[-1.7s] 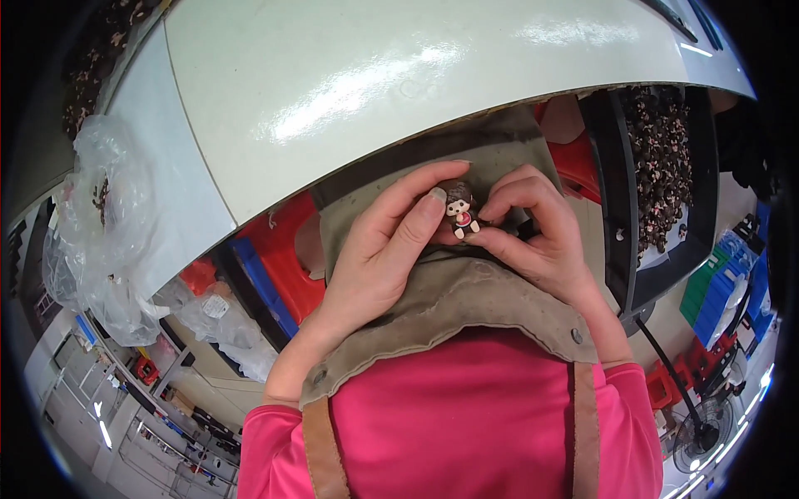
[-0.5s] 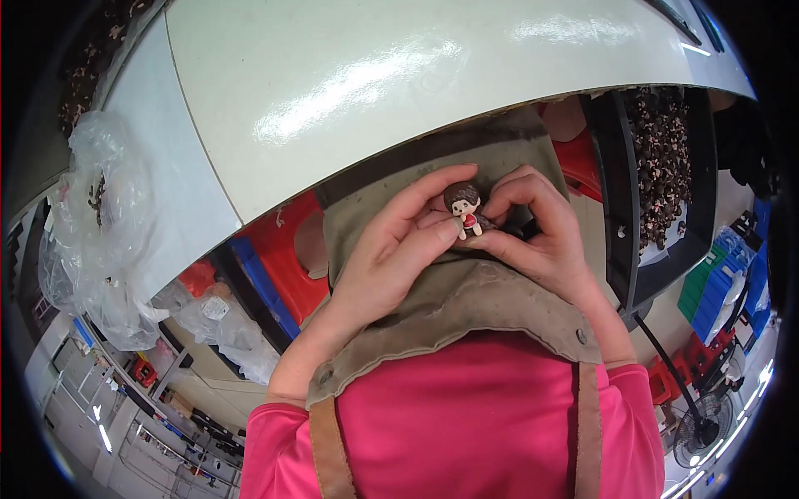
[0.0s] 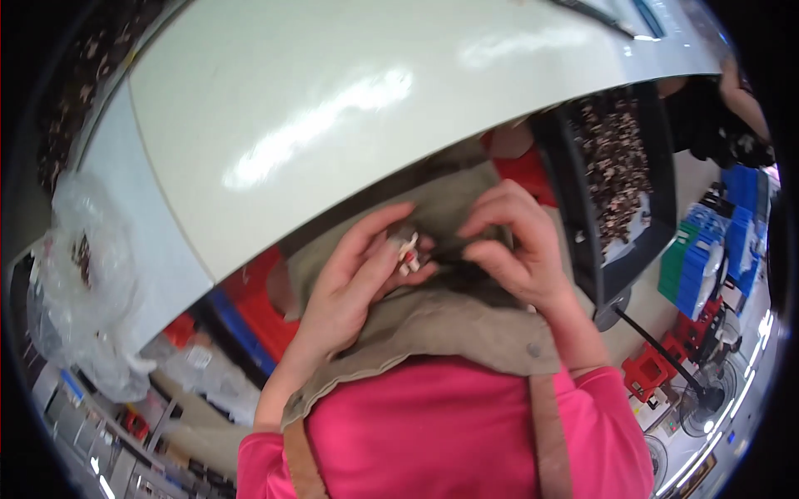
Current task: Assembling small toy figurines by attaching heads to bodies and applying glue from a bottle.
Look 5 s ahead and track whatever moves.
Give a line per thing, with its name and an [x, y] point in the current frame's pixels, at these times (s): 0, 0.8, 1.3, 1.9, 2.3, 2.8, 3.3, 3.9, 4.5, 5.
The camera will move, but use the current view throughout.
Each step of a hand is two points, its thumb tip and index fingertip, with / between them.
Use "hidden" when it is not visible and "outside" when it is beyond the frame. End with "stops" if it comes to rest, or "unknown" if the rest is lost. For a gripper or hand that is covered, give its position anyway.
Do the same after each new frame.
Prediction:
small brown monkey figurine: [406, 248] [420, 236] [421, 244] [421, 257] [393, 249] [399, 243] [401, 238] [405, 255] stops
white needle-tip glue bottle: hidden outside outside outside outside [658, 174] [639, 221] [598, 269] [564, 275] [557, 270]
left hand: [387, 242]/[403, 207] [428, 260]/[427, 214] [438, 236]/[455, 217] [425, 277]/[438, 229] [376, 255]/[397, 215] [378, 239]/[408, 205] [371, 232]/[407, 208] [376, 230]/[413, 218] [372, 227]/[409, 236] [373, 224]/[408, 238]
right hand: [471, 238]/[481, 227] [697, 147]/[686, 120] [621, 149]/[601, 147] unknown

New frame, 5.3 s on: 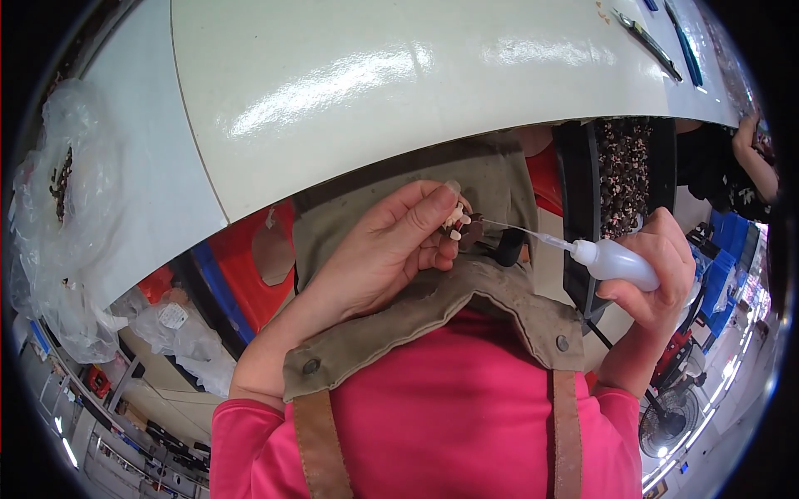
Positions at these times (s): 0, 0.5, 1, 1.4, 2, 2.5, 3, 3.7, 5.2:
small brown monkey figurine: [462, 221] [464, 221] [466, 220] [462, 217] [462, 215] [465, 233] [451, 209] [458, 239] [437, 217]
white needle-tip glue bottle: [615, 263] [615, 265] [615, 265] [620, 267] [628, 256] [700, 51] [670, 31] stops
left hand: [436, 182]/[465, 206] [437, 183]/[464, 205] [441, 184]/[467, 205] [437, 182]/[465, 205] [442, 180]/[473, 203] [443, 199]/[474, 210] [421, 191]/[460, 182] [425, 230]/[468, 201] [407, 209]/[445, 188]
right hand: [588, 306]/[624, 244] [586, 305]/[624, 246] [589, 306]/[625, 245] [598, 314]/[628, 243] [649, 293]/[645, 231] unknown

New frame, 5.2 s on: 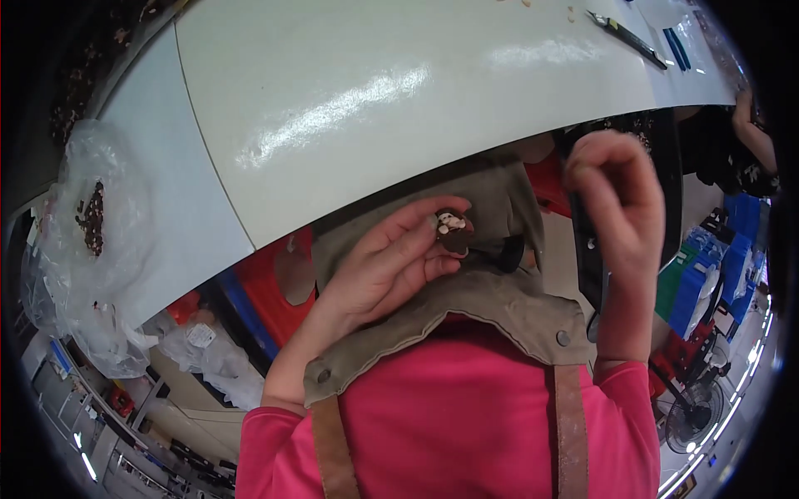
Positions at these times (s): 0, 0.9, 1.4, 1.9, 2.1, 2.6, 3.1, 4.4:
small brown monkey figurine: [453, 230] [461, 229] [465, 240] [462, 240] [464, 241] [469, 235] [468, 236] [478, 236]
left hand: [423, 223]/[459, 200] [436, 223]/[465, 201] [437, 231]/[465, 210] [442, 236]/[461, 215] [443, 236]/[463, 215] [445, 228]/[467, 211] [449, 231]/[467, 212] [467, 252]/[479, 207]
right hand: [583, 170]/[583, 159] [503, 242]/[503, 227] [487, 252]/[495, 238] [484, 255]/[488, 235] [486, 254]/[488, 234] [493, 244]/[491, 233] [493, 247]/[489, 238] [479, 267]/[499, 239]

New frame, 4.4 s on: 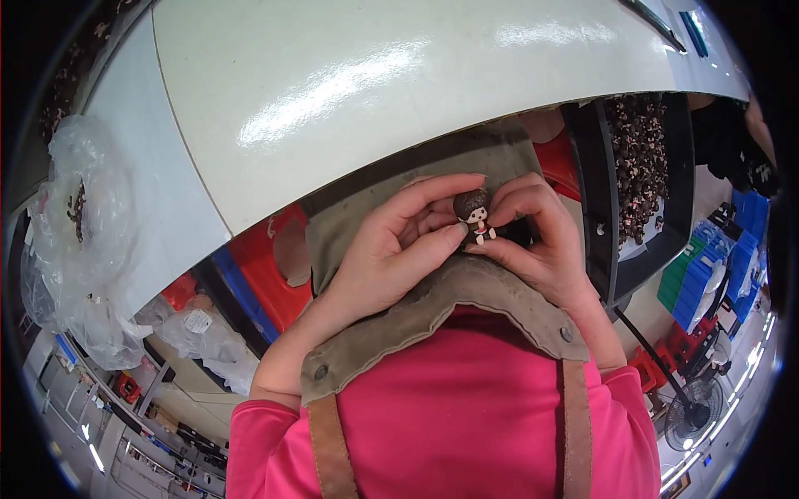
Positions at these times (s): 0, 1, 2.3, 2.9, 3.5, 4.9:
left hand: [460, 233]/[475, 180] [448, 206]/[467, 181] [459, 221]/[472, 190] unknown
right hand: [476, 250]/[499, 218] [477, 242]/[491, 209] [650, 158]/[653, 157] [470, 17]/[488, 3] [408, 36]/[428, 25] [468, 266]/[474, 233]

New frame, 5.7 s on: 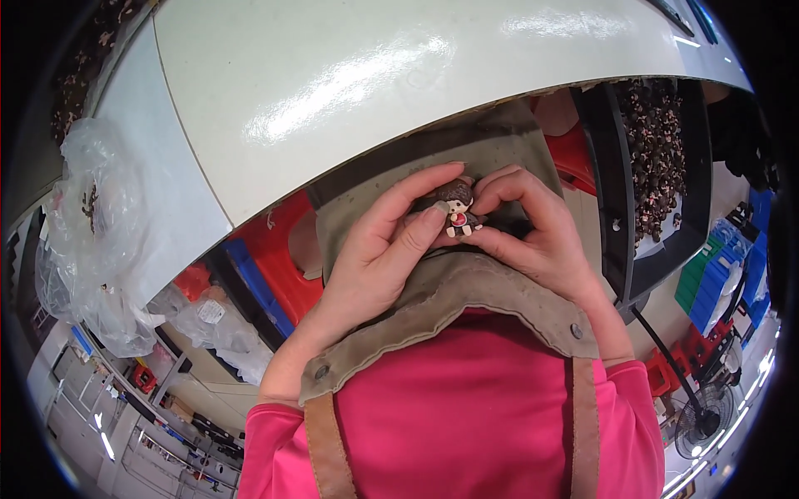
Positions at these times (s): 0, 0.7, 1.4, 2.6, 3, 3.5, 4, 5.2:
small brown monkey figurine: [456, 208] [463, 213] [469, 202] [474, 208] [468, 216] stops
white needle-tip glue bottle: hidden hidden hidden hidden [663, 240] [603, 247] [585, 240] [586, 240]
left hand: [434, 208]/[448, 168] [442, 219]/[456, 180] [457, 223]/[462, 176] [467, 219]/[476, 175] [463, 229]/[472, 180] [451, 234]/[465, 186] stops

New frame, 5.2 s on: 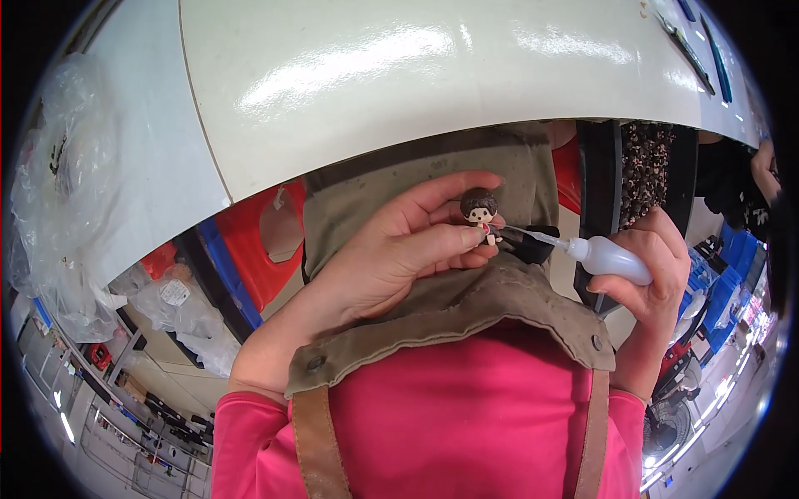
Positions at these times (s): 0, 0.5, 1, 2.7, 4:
small brown monkey figurine: [482, 216] [485, 217] [489, 217] [491, 220] [513, 214]
left hand: [477, 230]/[490, 179] [481, 231]/[492, 182] [485, 231]/[496, 181] [487, 235]/[498, 185] [509, 227]/[526, 189]

